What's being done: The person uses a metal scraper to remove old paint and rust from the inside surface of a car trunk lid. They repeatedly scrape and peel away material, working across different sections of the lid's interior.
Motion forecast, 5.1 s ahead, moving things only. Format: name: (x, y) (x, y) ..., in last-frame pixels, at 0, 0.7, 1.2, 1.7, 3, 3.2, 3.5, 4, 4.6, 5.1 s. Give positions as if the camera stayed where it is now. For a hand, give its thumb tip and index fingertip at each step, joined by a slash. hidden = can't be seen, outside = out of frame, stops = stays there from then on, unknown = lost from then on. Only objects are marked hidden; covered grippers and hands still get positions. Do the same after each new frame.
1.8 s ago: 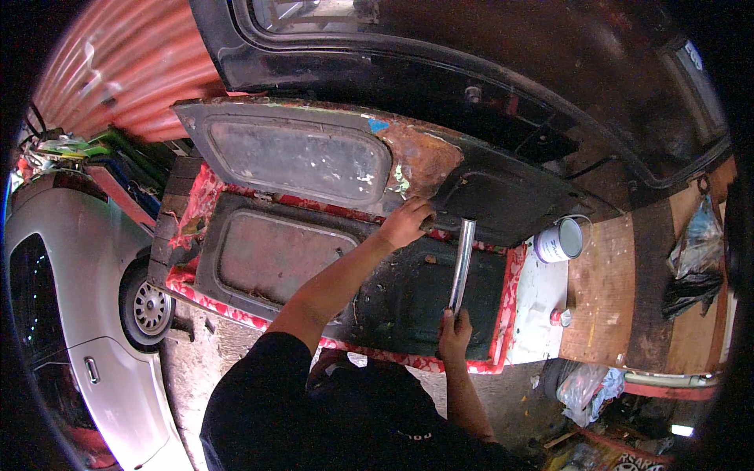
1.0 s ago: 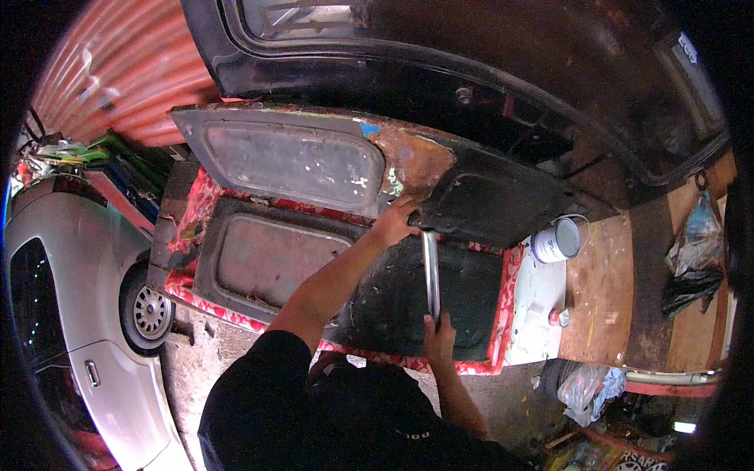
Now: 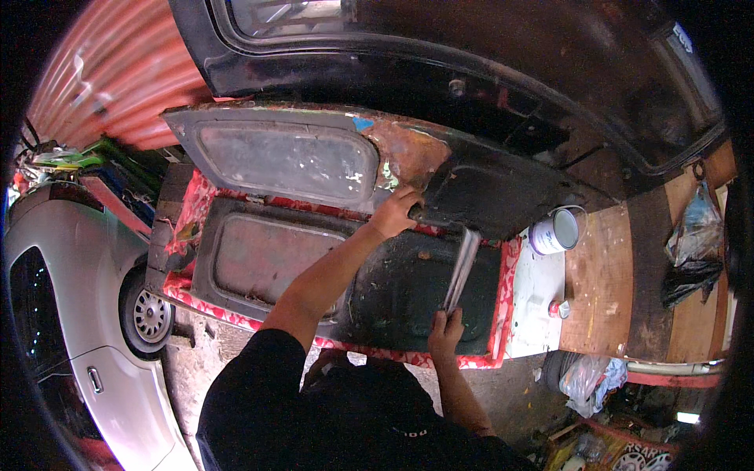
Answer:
shiny metal pipe: (455, 292) (457, 295) (434, 279) (460, 289) (436, 264) (458, 274) (462, 282) (451, 283) (430, 276) (455, 290)
dark-handled metal scraper: (413, 210) (417, 212) (419, 213) (418, 209) (415, 202) (418, 213) (423, 215) (417, 214) (420, 209) (408, 237)
left hand: (415, 221)/(421, 202) (419, 219)/(426, 204) (420, 220)/(425, 201) (421, 217)/(424, 201) (420, 213)/(421, 193) (422, 222)/(425, 204) (422, 220)/(429, 206) (418, 220)/(425, 205) (421, 212)/(425, 198) (409, 237)/(414, 222)
right hand: (437, 309)/(440, 312) (444, 315)/(445, 323) (425, 302)/(431, 305) (440, 305)/(438, 308) (420, 279)/(420, 284) (441, 294)/(437, 297) (449, 300)/(443, 305) (439, 302)/(436, 308) (424, 292)/(427, 298) (441, 307)/(438, 312)

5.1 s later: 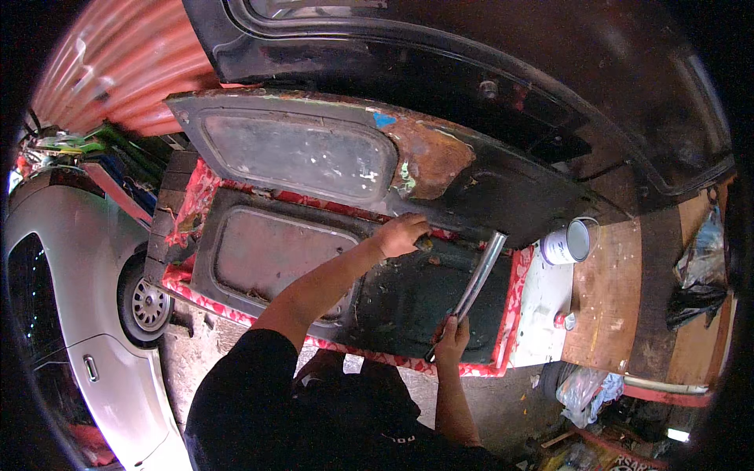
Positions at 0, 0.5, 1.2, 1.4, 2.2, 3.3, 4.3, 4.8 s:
shiny metal pipe: (467, 299) (471, 305) (450, 300) (453, 293) (454, 298) (437, 290) (439, 290) (447, 300)
dark-handled metal scraper: (421, 240) (429, 226) (424, 219) (423, 221) (421, 229) (423, 221) (414, 220) (426, 221)
right hand: (451, 316)/(447, 321) (456, 322)/(452, 327) (426, 309)/(425, 313) (436, 306)/(431, 311) (441, 314)/(436, 321) (429, 302)/(423, 310) (426, 304)/(420, 311) (437, 312)/(428, 320)

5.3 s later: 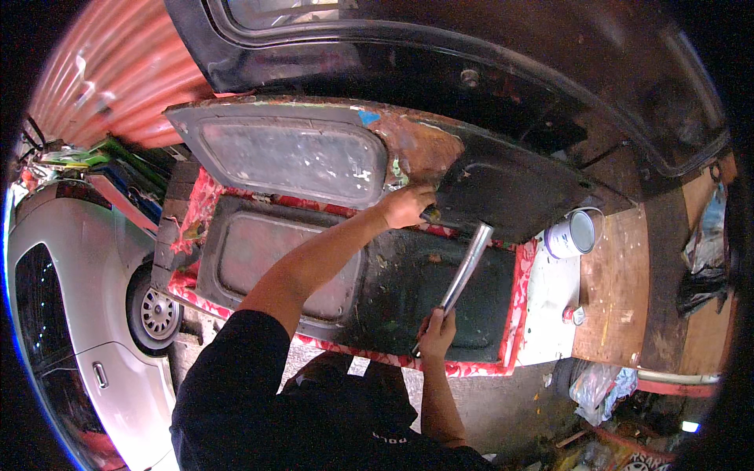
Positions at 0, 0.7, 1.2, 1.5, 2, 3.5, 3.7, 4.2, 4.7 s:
shiny metal pipe: (455, 292) (459, 292) (461, 291) (466, 289) (435, 279) (461, 289) (460, 289) (471, 287) (467, 310)
dark-handled metal scraper: (429, 212) (430, 219) (430, 213) (428, 211) (422, 209) (426, 209) (426, 207) (418, 225) (399, 245)
left hand: (426, 220)/(432, 201) (426, 230)/(435, 209) (425, 222)/(433, 204) (425, 223)/(432, 200) (424, 217)/(427, 195) (425, 217)/(429, 200) (425, 218)/(431, 199) (423, 231)/(425, 216) (404, 251)/(408, 238)
right hand: (437, 307)/(431, 314) (444, 306)/(436, 314) (451, 305)/(443, 314) (448, 302)/(440, 309) (432, 301)/(428, 308) (443, 300)/(434, 310) (441, 296)/(432, 306) (459, 304)/(450, 312) (460, 322)/(452, 330)

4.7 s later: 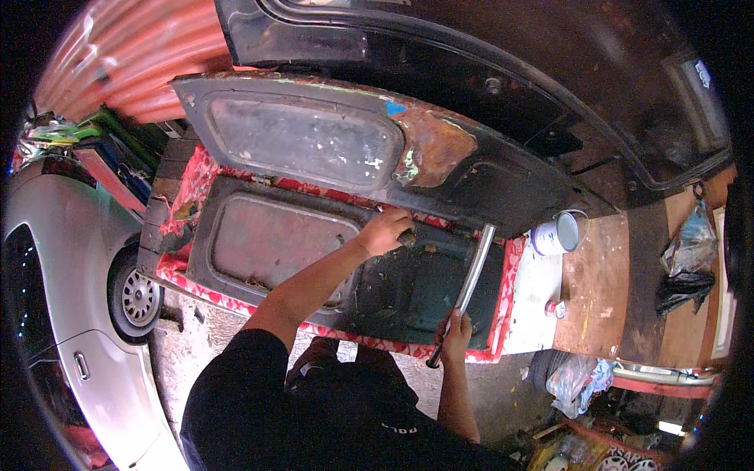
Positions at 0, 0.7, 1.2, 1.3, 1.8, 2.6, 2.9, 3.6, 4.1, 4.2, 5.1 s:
shiny metal pipe: (464, 298) (452, 314) (424, 311) (422, 313) (434, 327) (409, 306) (402, 306) (360, 295) (359, 303) (361, 302) (381, 278)
dark-handled metal scraper: (402, 233) (351, 253) (320, 262) (314, 264) (330, 285) (281, 297) (277, 292) (253, 254) (312, 140) (314, 138) (311, 132)
left hand: (406, 239)/(411, 227) (365, 260)/(358, 246) (325, 273)/(317, 253) (321, 275)/(316, 256) (332, 292)/(335, 276) (303, 300)/(291, 289) (295, 293)/(284, 284) (263, 261)/(258, 245) (311, 165)/(326, 152) (314, 161)/(329, 151) (311, 149)/(325, 141)
right hand: (457, 310)/(449, 317) (446, 327)/(441, 338) (420, 322)/(417, 334) (420, 325)/(417, 337) (428, 335)/(427, 344) (411, 320)/(415, 327) (402, 318)/(407, 321) (355, 307)/(362, 317) (354, 318)/(357, 328) (356, 318)/(358, 328) (375, 297)/(376, 305)

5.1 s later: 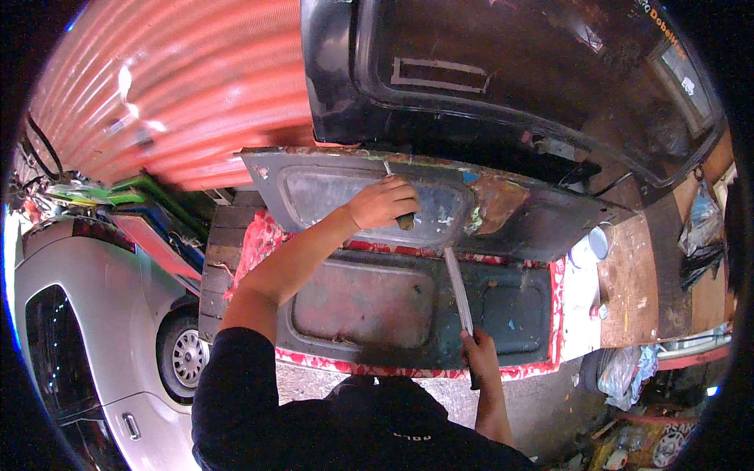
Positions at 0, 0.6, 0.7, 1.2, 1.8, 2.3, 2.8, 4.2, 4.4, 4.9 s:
shiny metal pipe: (465, 317) (445, 268) (455, 273) (470, 277) (470, 264) (485, 263) (480, 266) (448, 181) (460, 182) (461, 190)
dark-handled metal scraper: (399, 203) (403, 191) (398, 185) (407, 195) (417, 180) (357, 147) (354, 125) (377, 123) (384, 121) (386, 121)
left hand: (401, 217)/(414, 209) (409, 198)/(414, 187) (405, 191)/(408, 179) (416, 202)/(419, 190) (425, 185)/(424, 173) (378, 148)/(368, 136) (369, 133)/(365, 116) (391, 135)/(392, 124) (395, 135)/(396, 126) (398, 136)/(399, 129)
right hand: (464, 333)/(463, 340) (443, 293)/(454, 286) (444, 294)/(454, 289) (459, 301)/(461, 303) (454, 288)/(457, 291) (474, 284)/(471, 288) (472, 286)/(469, 293) (454, 203)/(465, 204) (464, 215)/(467, 218) (467, 222)/(469, 232)

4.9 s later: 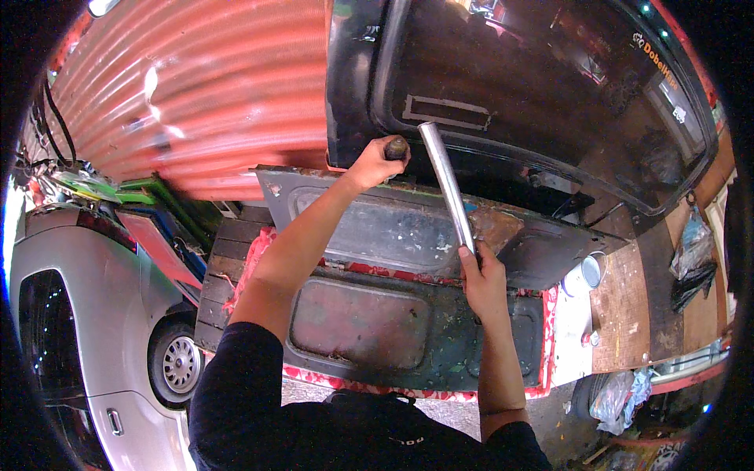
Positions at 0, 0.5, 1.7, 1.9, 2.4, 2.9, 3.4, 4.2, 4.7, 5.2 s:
shiny metal pipe: (459, 219) (462, 218) (468, 227) (470, 231) (479, 235) (481, 236) (467, 215) (471, 223) (452, 220) (467, 218)
right hand: (464, 248)/(466, 257) (465, 246)/(466, 254) (470, 255)/(471, 261) (472, 258)/(471, 262) (481, 262)/(477, 270) (483, 262)/(478, 267) (465, 250)/(470, 248) (473, 251)/(470, 256) (454, 242)/(461, 247) (468, 248)/(466, 254)

